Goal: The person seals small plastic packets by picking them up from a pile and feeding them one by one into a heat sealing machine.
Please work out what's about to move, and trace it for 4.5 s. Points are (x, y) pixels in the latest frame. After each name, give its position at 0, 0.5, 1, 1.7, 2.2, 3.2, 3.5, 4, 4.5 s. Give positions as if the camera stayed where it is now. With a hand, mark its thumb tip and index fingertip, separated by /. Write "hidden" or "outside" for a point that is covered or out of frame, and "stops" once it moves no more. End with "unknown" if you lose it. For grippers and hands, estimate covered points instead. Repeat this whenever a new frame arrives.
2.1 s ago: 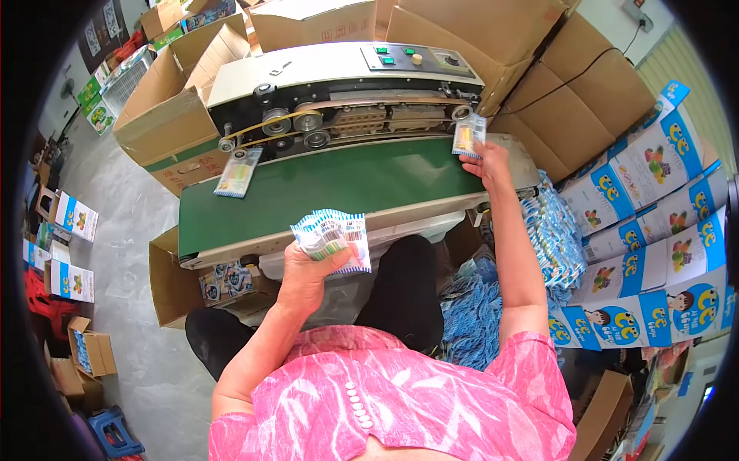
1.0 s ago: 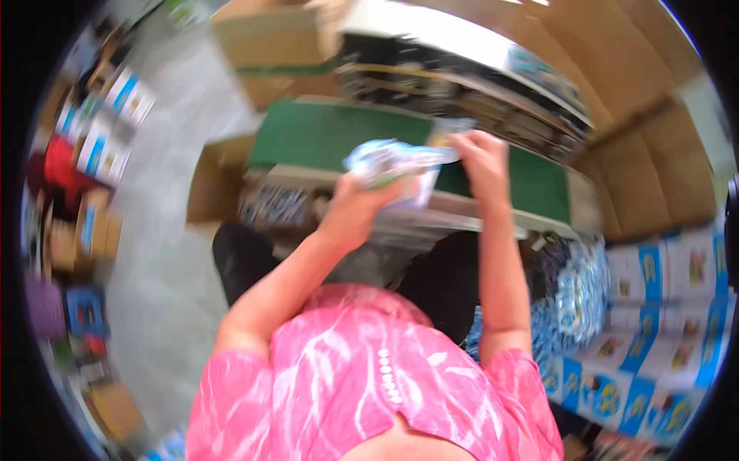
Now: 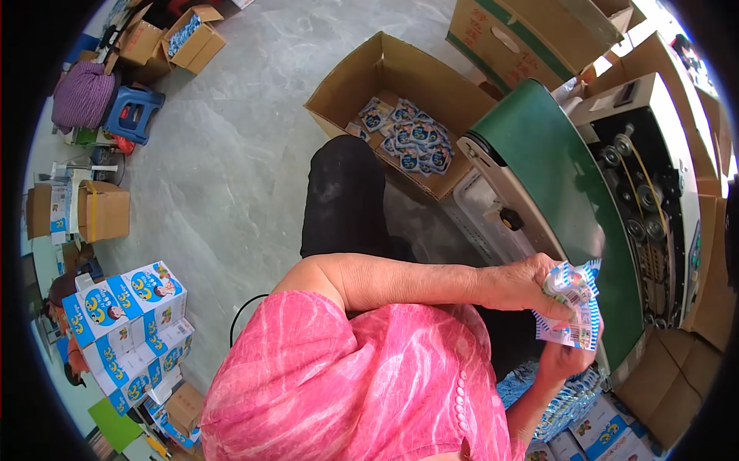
bunch of blue-edged packets: (570, 303) (591, 316) (595, 342) (616, 333) (610, 341) hidden hidden hidden hidden
small plastic packet: hidden hidden hidden (635, 390) (652, 369) (657, 348) (657, 348) (657, 348) hidden
small plastic packet: hidden hidden hidden hidden hidden (652, 377) (651, 352) (643, 329) (643, 329)
left hand: (567, 322)/(583, 308) (586, 333)/(596, 311) (589, 352)/(600, 343) (613, 346)/(621, 334) (609, 348)/(617, 339) (601, 365)/(614, 354) (594, 366)/(607, 357) (566, 364)/(579, 357) (554, 371)/(564, 366)
right hand: (561, 312)/(589, 299) (578, 336)/(580, 328) (638, 352)/(636, 350) (597, 364)/(602, 348) (645, 352)/(638, 346) (640, 354)/(638, 349) (643, 336)/(639, 331) (542, 383)/(555, 375) (522, 379)/(533, 360)

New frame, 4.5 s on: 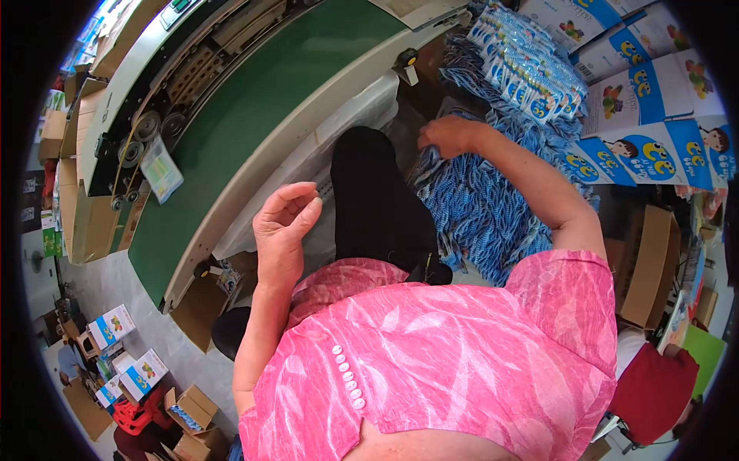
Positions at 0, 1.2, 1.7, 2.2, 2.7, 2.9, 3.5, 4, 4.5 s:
bunch of blue-edged packets: hidden (385, 158) (228, 178) (219, 182) (193, 184) (187, 182) (201, 174) (194, 172) (192, 173)
small plastic packet: hidden hidden (255, 113) outside (264, 32) (264, 32) (264, 32) (264, 32) hidden
small plastic packet: hidden hidden hidden hidden hidden (198, 155) outside (238, 40) (238, 40)
left hand: (317, 206)/(311, 186) (406, 191)/(393, 143) (258, 201)/(247, 154) (250, 203)/(233, 166) (218, 201)/(202, 172) (214, 189)/(199, 160) (227, 191)/(211, 160) (217, 191)/(203, 157) (214, 182)/(204, 151)
right hand: (444, 162)/(419, 146) (403, 147)/(378, 132) (281, 140)/(278, 139) (367, 0)/outside (292, 30)/(300, 27) (223, 153)/(223, 144) outside (254, 60)/(266, 60) (243, 106)/(241, 105)

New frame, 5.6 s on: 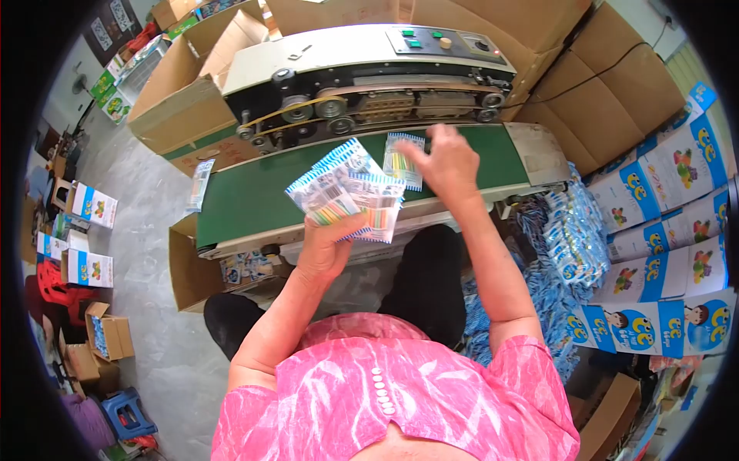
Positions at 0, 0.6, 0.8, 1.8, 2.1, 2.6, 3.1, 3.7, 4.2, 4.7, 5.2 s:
bunch of blue-edged packets: (344, 194) (308, 221) (329, 200) (368, 191) (378, 194) (381, 191) (364, 175) (386, 182) (381, 181) (392, 188) (393, 183)
small plastic packet: (404, 160) (328, 186) (348, 174) (439, 128) (439, 128) (439, 128) (439, 128) hidden hidden hidden hidden
small plastic packet: hidden hidden hidden hidden (445, 152) (490, 127) (414, 131) (414, 131) (414, 131) hidden hidden
small plastic packet: hidden hidden hidden (396, 211) (407, 210) (412, 210) (406, 190) (516, 130) (459, 128) stops
small plastic packet: hidden hidden hidden hidden hidden hidden hidden hidden (417, 173) (520, 130) (462, 128)
left hand: (360, 217)/(352, 187) (319, 242)/(321, 200) (339, 229)/(340, 189) (378, 219)/(374, 185) (394, 218)/(391, 187) (391, 213)/(387, 183) (392, 193)/(384, 171) (402, 201)/(395, 176) (408, 203)/(403, 177) (416, 208)/(408, 182) (412, 198)/(411, 176)
right hand: (412, 145)/(435, 141) (344, 191)/(348, 182) (387, 206)/(384, 197) (416, 187)/(408, 180) (464, 170)/(456, 166) (501, 133)/(501, 133) (426, 196)/(429, 191) (522, 137)/(522, 136) (442, 183)/(439, 182) (526, 133)/(521, 137) (445, 187)/(438, 186)

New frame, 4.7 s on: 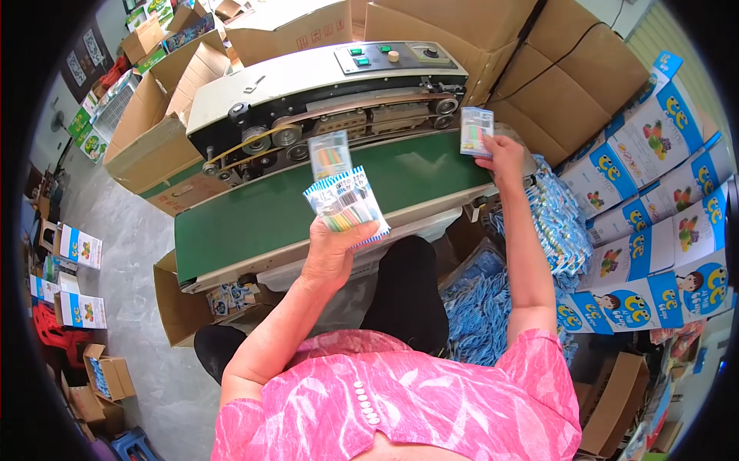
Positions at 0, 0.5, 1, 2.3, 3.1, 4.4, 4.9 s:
small plastic packet: (477, 131) (409, 140) (409, 140) hidden hidden hidden hidden
small plastic packet: hidden hidden (460, 146) (415, 138) (415, 138) hidden hidden
small plastic packet: hidden hidden hidden (379, 196) (434, 136) (434, 136) hidden
left hand: (373, 224)/(363, 200) (367, 215)/(364, 194) (385, 204)/(383, 185) (375, 211)/(366, 191) (358, 201)/(360, 193) (349, 264)/(347, 250) (375, 280)/(375, 268)
right hand: (483, 134)/(479, 139) (399, 200)/(393, 200) (476, 158)/(468, 158) (427, 172)/(424, 169) (451, 141)/(452, 140) (487, 257)/(485, 248) (482, 291)/(465, 288)

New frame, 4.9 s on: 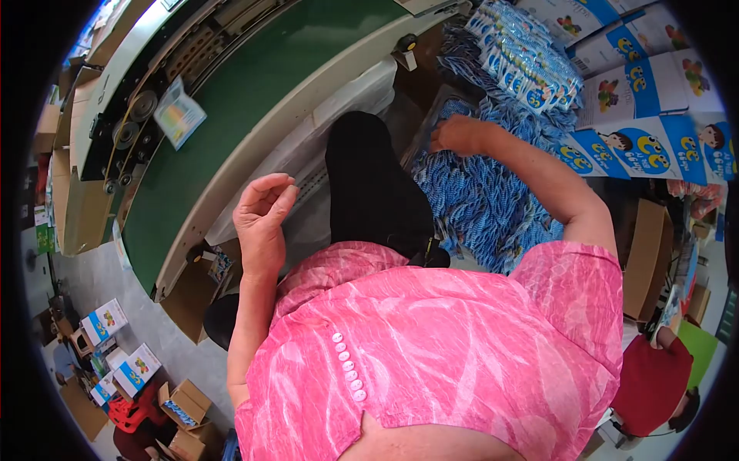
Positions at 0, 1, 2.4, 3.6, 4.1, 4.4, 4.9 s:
bunch of blue-edged packets: hidden (475, 151) (246, 169) (213, 172) (228, 154) (231, 146) (213, 153)
small plastic packet: hidden hidden outside (170, 96) (170, 96) (170, 96) hidden
small plastic packet: hidden hidden hidden hidden (225, 73) outside (282, 10)
left hand: (289, 193)/(283, 178) (476, 194)/(465, 119) (278, 193)/(263, 156) (243, 187)/(230, 147) (261, 169)/(247, 130) (264, 170)/(248, 134) (245, 174)/(230, 140)
right hand: (457, 148)/(436, 150) (489, 130)/(469, 130) outside (256, 120)/(247, 121) (269, 90)/(261, 86) outside (294, 3)/(298, 8)

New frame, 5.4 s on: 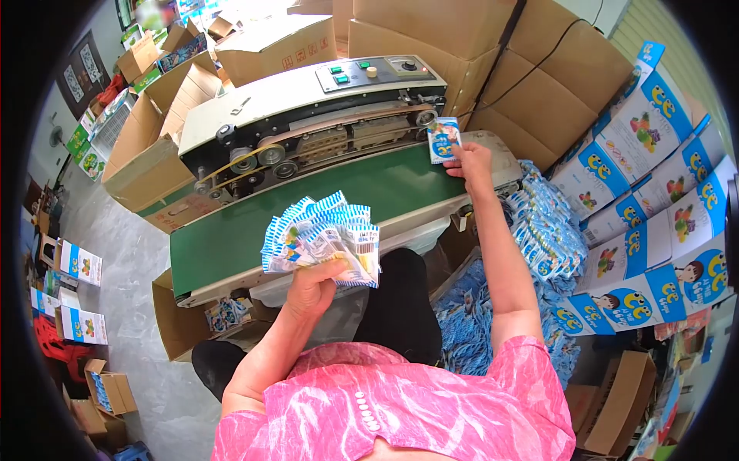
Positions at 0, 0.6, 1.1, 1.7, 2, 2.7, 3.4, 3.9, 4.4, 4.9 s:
bunch of blue-edged packets: (321, 240) (319, 233) (330, 238) (345, 226) (349, 227) (339, 218) (330, 222) (337, 229) (330, 224) (340, 228)
small plastic packet: (443, 139) (352, 164) (352, 164) (352, 164) hidden hidden hidden hidden hidden hidden
small plastic packet: hidden hidden hidden (389, 193) (401, 195) (420, 188) (394, 151) stops
small plastic packet: hidden hidden hidden hidden hidden hidden hidden (435, 159) (412, 149) (412, 149)
left hand: (340, 265)/(334, 236) (341, 254)/(337, 223) (349, 258)/(344, 226) (363, 252)/(354, 217) (368, 255)/(360, 219) (359, 246)/(351, 213) (349, 246)/(341, 214) (354, 250)/(349, 218) (348, 245)/(342, 215) (357, 245)/(346, 211)
right hand: (452, 145)/(450, 149) (369, 230)/(361, 225) (375, 230)/(367, 220) (388, 219)/(388, 206) (392, 219)/(392, 204) (425, 193)/(417, 187) (406, 172)/(403, 166) (446, 162)/(438, 166) (427, 148)/(428, 148) (396, 189)/(390, 183)

